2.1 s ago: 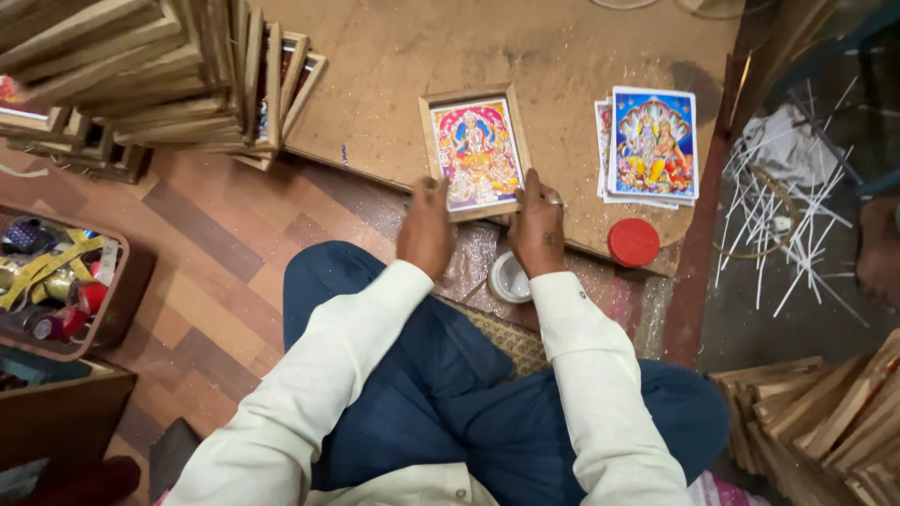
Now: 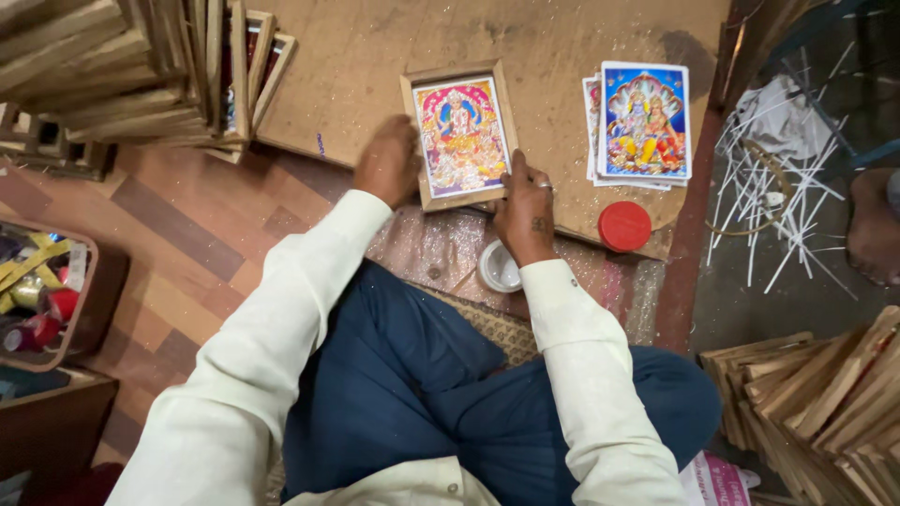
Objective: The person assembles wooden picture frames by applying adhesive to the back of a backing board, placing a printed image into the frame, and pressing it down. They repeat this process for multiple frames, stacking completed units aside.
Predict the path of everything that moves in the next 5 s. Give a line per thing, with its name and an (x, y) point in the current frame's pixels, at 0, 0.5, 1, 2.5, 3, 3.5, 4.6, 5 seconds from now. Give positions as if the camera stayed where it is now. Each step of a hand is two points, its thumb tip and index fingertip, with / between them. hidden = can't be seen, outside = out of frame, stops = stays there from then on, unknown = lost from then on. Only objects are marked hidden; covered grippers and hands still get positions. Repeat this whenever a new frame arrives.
left hand: (429, 157)/(415, 140) (495, 133)/(473, 92) (492, 131)/(460, 89) outside unknown
right hand: (501, 202)/(518, 152) (501, 205)/(517, 162) (508, 198)/(526, 155) (541, 179)/(563, 148) (523, 188)/(540, 151) (582, 158)/(690, 132) (614, 181)/(642, 141) (636, 167)/(657, 133)

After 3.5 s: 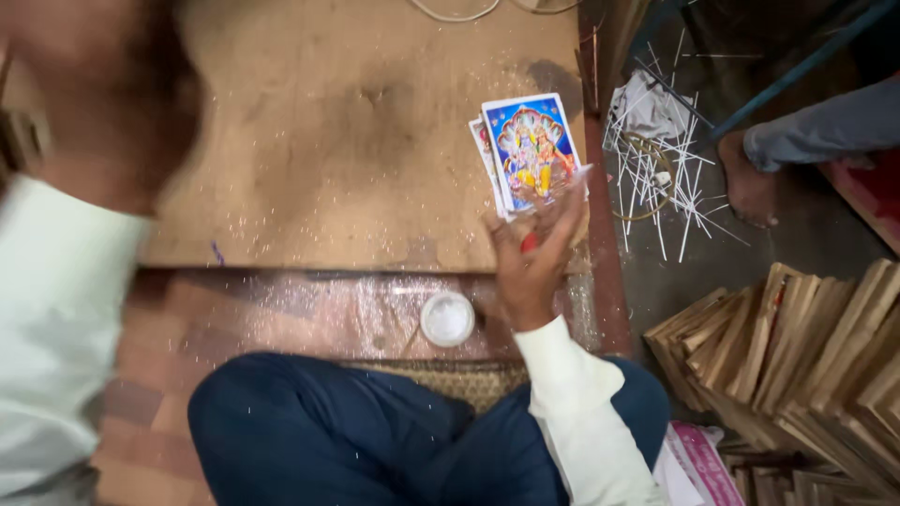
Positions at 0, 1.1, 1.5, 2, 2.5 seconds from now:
grey backing board: hidden (360, 205) (341, 215) (324, 217) (324, 217)
blue deity print with white back: (534, 150) (534, 150) (536, 148) (526, 149) (399, 204)
left hand: (187, 55)/(210, 49) (415, 269)/(390, 226) (374, 224)/(361, 212) (368, 216)/(362, 209) (359, 221)/(338, 195)
right hand: (486, 222)/(574, 179) (523, 212)/(538, 172) (539, 199)/(548, 164) (538, 189)/(554, 151) (459, 222)/(501, 185)

